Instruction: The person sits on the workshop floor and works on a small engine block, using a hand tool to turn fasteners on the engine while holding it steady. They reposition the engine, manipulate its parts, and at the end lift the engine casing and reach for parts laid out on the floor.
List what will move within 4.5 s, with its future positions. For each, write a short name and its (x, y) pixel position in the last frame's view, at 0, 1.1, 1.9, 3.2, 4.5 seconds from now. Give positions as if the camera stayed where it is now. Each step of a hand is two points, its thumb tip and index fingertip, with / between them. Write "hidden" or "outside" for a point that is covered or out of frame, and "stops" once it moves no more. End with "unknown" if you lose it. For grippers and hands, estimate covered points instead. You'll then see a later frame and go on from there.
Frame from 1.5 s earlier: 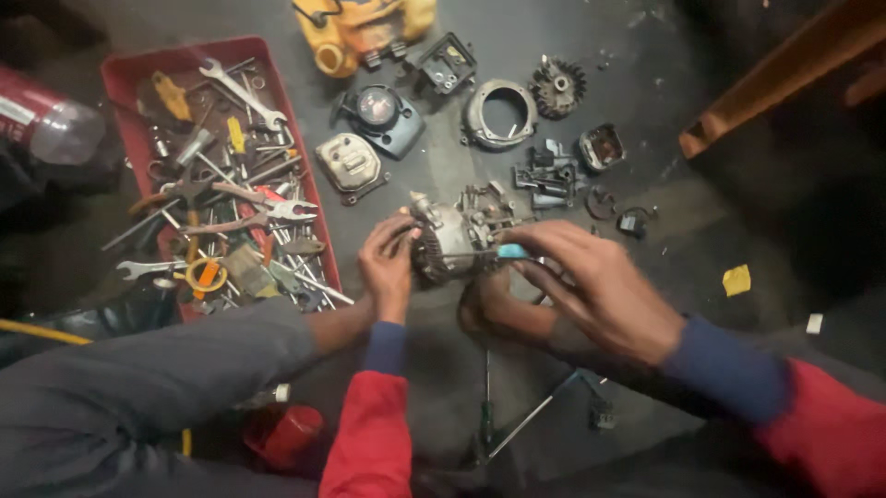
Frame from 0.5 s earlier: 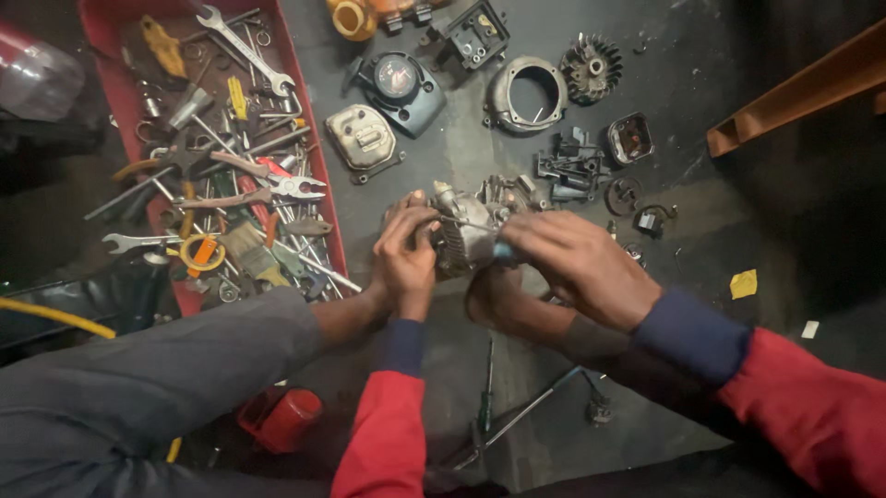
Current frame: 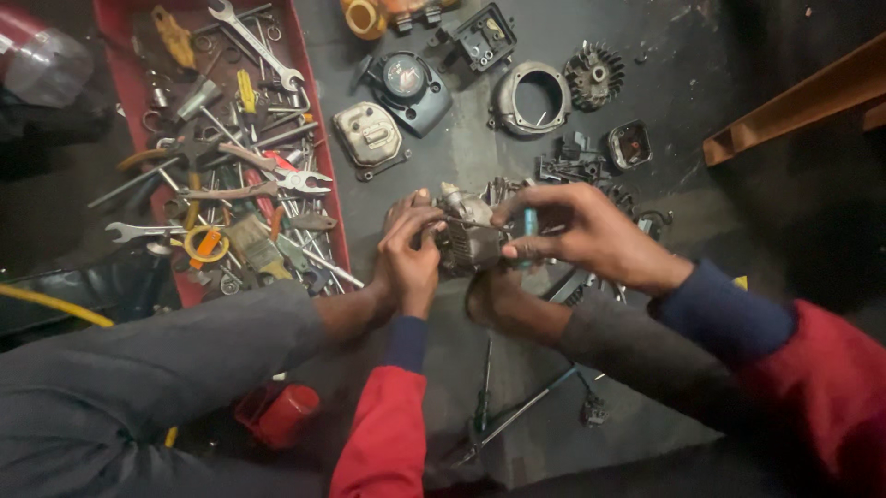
teal T-handle wrench: (523, 225) (516, 223) (504, 220) (503, 217) (518, 210)
left hand: (433, 226)/(436, 214) (433, 226)/(434, 216) (432, 223)/(432, 214) (435, 228)/(433, 216) (495, 255)/(436, 211)
right hand: (514, 253)/(498, 221) (513, 215)/(512, 181) (503, 229)/(490, 196) (502, 228)/(491, 202) (520, 208)/(522, 179)

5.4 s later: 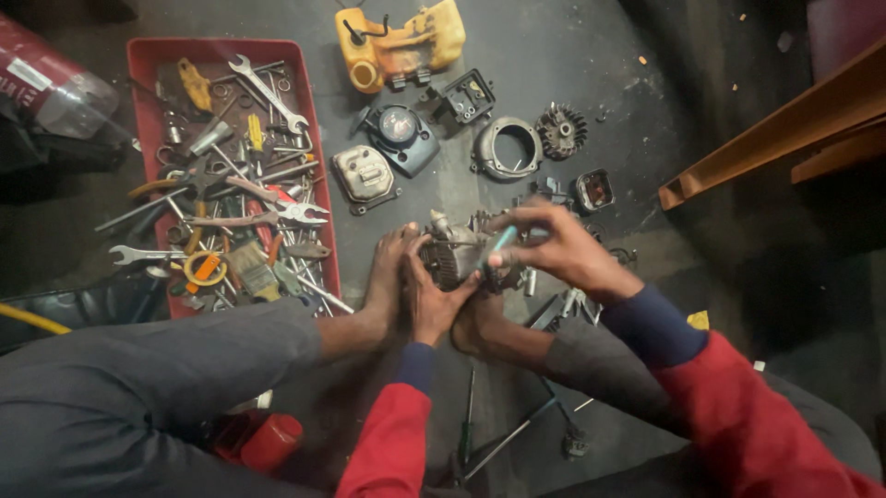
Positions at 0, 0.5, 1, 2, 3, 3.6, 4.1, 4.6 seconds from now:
teal T-handle wrench: (497, 243) (492, 242) (493, 240) (489, 247) (484, 244) (458, 233) (452, 244) hidden
small metal engine block: (462, 255) (464, 254) (461, 253) (459, 255) (461, 257) (447, 237) (448, 250) (447, 254)
left hand: (478, 275)/(425, 236) (480, 275)/(426, 237) (479, 273)/(426, 237) (478, 273)/(425, 238) (481, 274)/(424, 236) (476, 265)/(428, 222) (472, 266)/(428, 229) (461, 263)/(416, 225)
right hand: (493, 247)/(484, 221) (497, 224)/(491, 205) (494, 249)/(485, 235) (493, 225)/(485, 214) (485, 229)/(478, 205) (489, 267)/(471, 253) (464, 268)/(449, 223) (447, 268)/(447, 222)

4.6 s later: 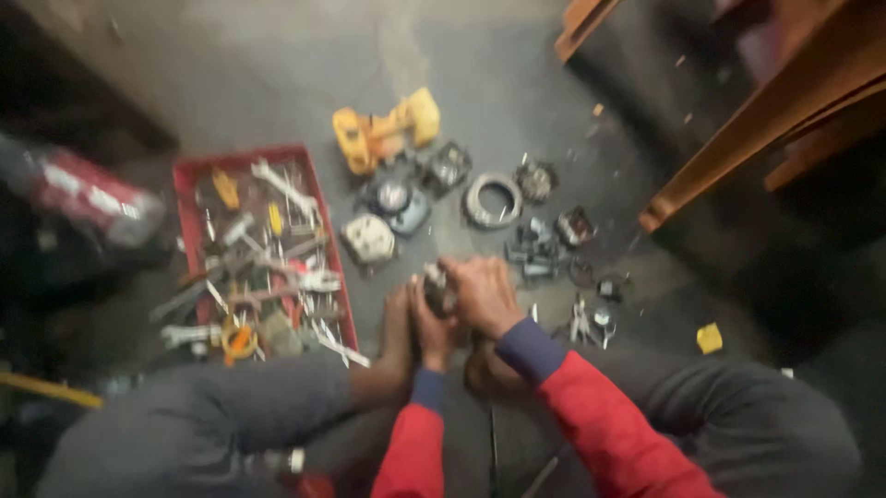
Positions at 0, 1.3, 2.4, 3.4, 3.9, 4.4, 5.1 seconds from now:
teal T-handle wrench: hidden (498, 331) (488, 341) (513, 332) (513, 330) (518, 344) (513, 328)
small metal engine block: (443, 289) (473, 301) stops
left hand: (464, 302)/(419, 274) (448, 334)/(440, 330) (449, 335)/(445, 330) (436, 341)/(439, 330) (438, 339)/(441, 329) (500, 344)/(501, 335) (491, 338)/(493, 325)
right hand: (446, 303)/(440, 263) (541, 356)/(510, 326) (524, 360)/(494, 337) (512, 339)/(503, 321) (513, 337)/(502, 312) (514, 322)/(509, 305) (538, 346)/(528, 322)

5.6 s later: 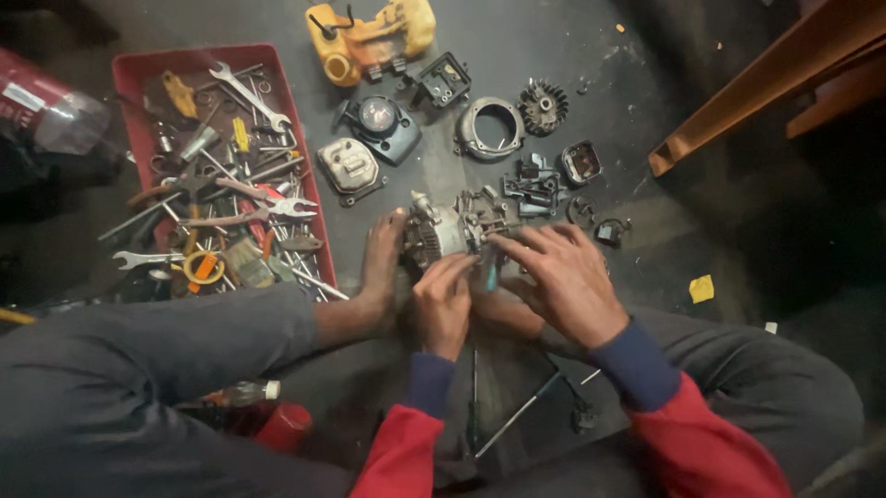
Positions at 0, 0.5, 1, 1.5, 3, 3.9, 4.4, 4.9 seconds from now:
teal T-handle wrench: (489, 267) (489, 257) (486, 256) (490, 257) (496, 244) (500, 233) (496, 242) (492, 246)
left hand: (463, 276)/(469, 255) (462, 274)/(468, 254) (460, 273)/(468, 251) (464, 272)/(473, 251) (483, 277)/(484, 239) (481, 270)/(487, 233) stops
right hand: (509, 281)/(501, 248) (505, 267)/(505, 259) (497, 273)/(497, 242) (502, 267)/(502, 257) (500, 261)/(498, 231) (508, 248)/(516, 242) (504, 248)/(501, 224) (495, 253)/(506, 239)

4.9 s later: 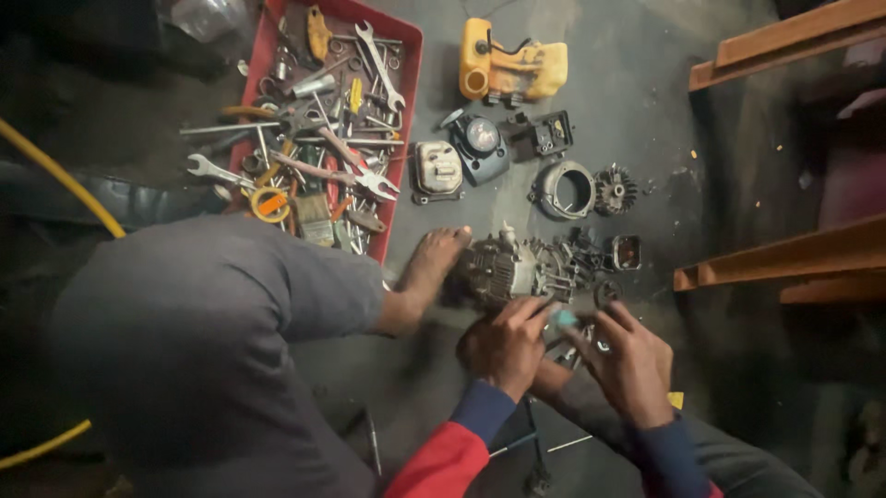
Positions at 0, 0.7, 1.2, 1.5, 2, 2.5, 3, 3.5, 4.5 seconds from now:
teal T-handle wrench: (563, 318) (561, 329) (560, 322) (545, 330) (519, 343) (493, 356) (487, 335) (488, 342) (593, 331)
small metal engine block: (516, 271) (516, 271) (516, 271) (519, 274) (508, 280) (497, 284) (494, 287) (492, 287) (489, 292)
left hand: (536, 332)/(556, 304) (537, 336)/(558, 307) (529, 339)/(550, 311) (507, 270)/(526, 248) (517, 227)/(505, 232) (506, 230)/(496, 243) (502, 231)/(500, 249) stops
right hand: (574, 329)/(584, 320) (568, 340)/(588, 320) (591, 342)/(571, 309) (544, 342)/(525, 315) (507, 342)/(497, 303) (494, 370)/(478, 361) (481, 344)/(474, 332) (491, 356)/(484, 324) (595, 348)/(599, 326)

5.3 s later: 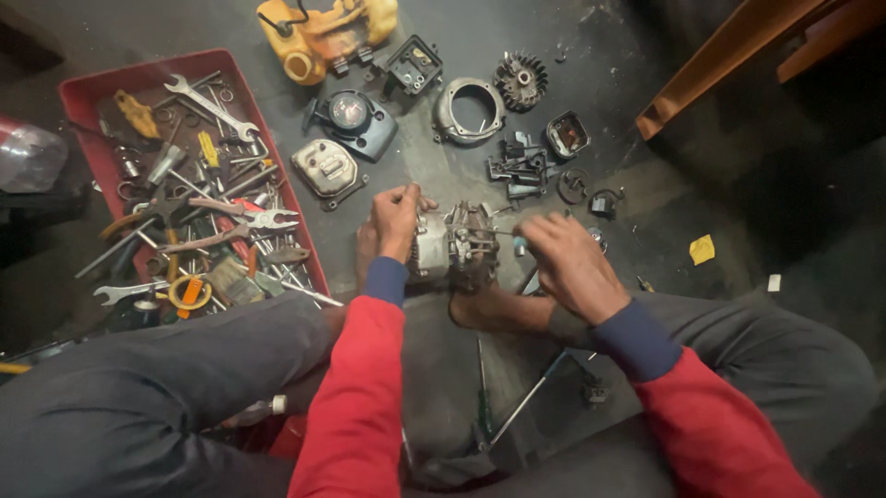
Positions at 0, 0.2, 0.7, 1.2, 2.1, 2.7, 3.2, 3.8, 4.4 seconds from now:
teal T-handle wrench: (519, 239) (519, 242) (539, 241) (533, 230) (540, 240) (547, 216) (542, 226) (548, 230) (543, 224)
small metal engine block: (444, 245) (443, 243) (446, 243) (448, 242) (460, 255) stops
left hand: (415, 185)/(423, 206) (415, 186)/(424, 207) (417, 187)/(425, 206) (419, 188)/(429, 201) (526, 235)/(528, 218) (520, 244)/(528, 225) (499, 229)/(521, 214) (507, 231)/(522, 220) (499, 230)/(514, 216)
right hand: (542, 263)/(518, 234) (535, 272)/(513, 251) (530, 259)/(516, 229) (537, 232)/(530, 215) (554, 217)/(555, 242) (550, 224)/(566, 219) (574, 247)/(564, 206) (577, 246)/(559, 200) (585, 239)/(568, 194)

